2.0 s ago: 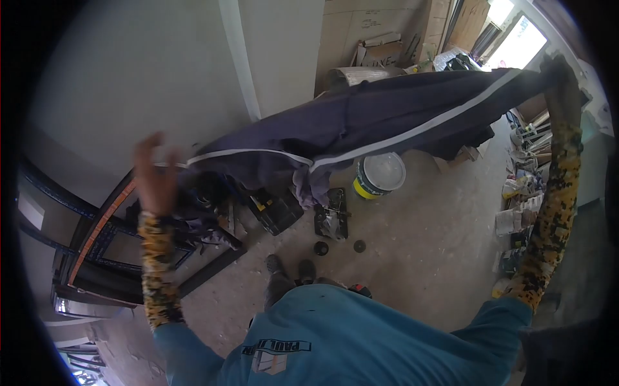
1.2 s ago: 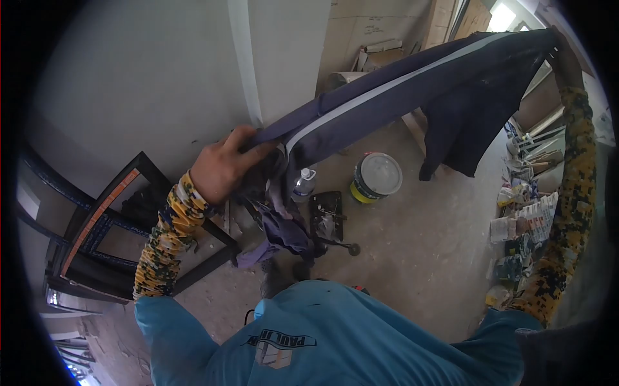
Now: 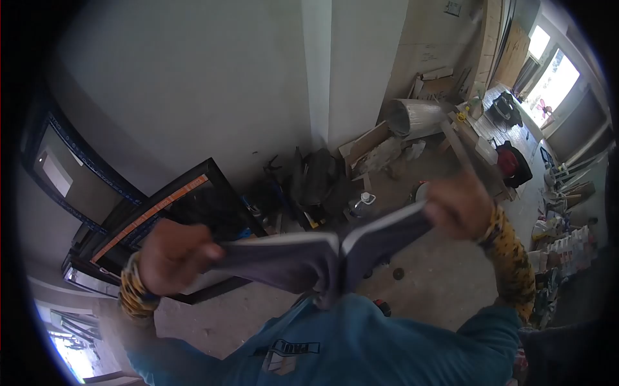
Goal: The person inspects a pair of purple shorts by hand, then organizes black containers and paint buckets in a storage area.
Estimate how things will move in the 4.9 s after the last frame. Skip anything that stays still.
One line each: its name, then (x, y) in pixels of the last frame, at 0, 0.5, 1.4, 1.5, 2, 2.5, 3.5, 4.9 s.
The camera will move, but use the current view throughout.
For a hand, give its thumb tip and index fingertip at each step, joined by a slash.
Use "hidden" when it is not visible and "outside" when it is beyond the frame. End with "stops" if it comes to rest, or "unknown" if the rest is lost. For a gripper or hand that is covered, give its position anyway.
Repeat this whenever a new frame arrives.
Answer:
purple shorts fabric with white stripe: (334, 259) (319, 199) (303, 224) (306, 207) (315, 183) (345, 193) (304, 221) (413, 211)
left hand: (221, 254)/(197, 258) (208, 177)/(210, 184) (310, 194)/(295, 197) (267, 176)/(258, 186) (244, 169)/(259, 175) (331, 199)/(337, 198) (223, 196)/(225, 207) (382, 179)/(369, 176)
right hand: (426, 213)/(427, 202) (434, 93)/(427, 111) (336, 182)/(344, 182) (378, 158)/(392, 165) (377, 100)/(390, 122) (373, 110)/(388, 129) (417, 168)/(415, 186) (451, 145)/(446, 158)

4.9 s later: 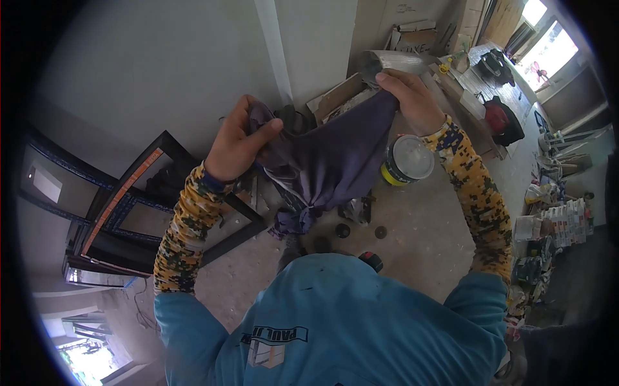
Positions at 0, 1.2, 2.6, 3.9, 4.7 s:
purple shorts fabric with white stripe: (329, 159) (279, 158) (300, 233) (446, 147) (449, 126)
left hand: (278, 124)/(267, 122) (247, 121)/(252, 120) (211, 292)/(195, 283) (321, 195)/(316, 157) (268, 136)/(273, 135)
right hand: (379, 73)/(377, 91) (296, 127)/(288, 129) (442, 157)/(443, 172) unknown

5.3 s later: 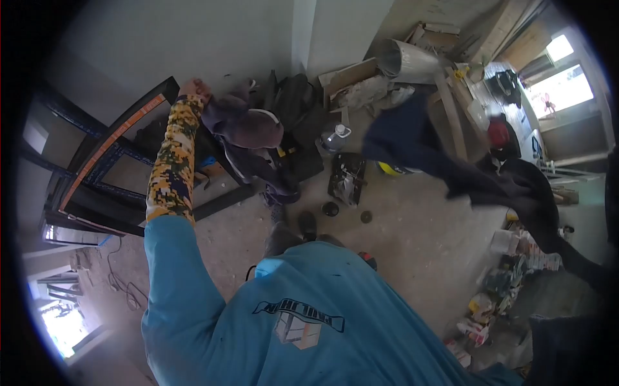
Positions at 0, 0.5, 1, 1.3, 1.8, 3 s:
purple shorts fabric with white stripe: (484, 181) (512, 224) (478, 141) (466, 148) (347, 150) (341, 206)
ragged purple cloth piece: (247, 143) (274, 160) (278, 189) stops
small round black container: (331, 208) (331, 208) (331, 208) (331, 208) (331, 208) (365, 221)
left hand: (195, 67)/(199, 72) (306, 108)/(288, 108) (403, 168)/(409, 159) (355, 157)/(356, 158) (248, 180)/(247, 175) (295, 218)/(289, 218)

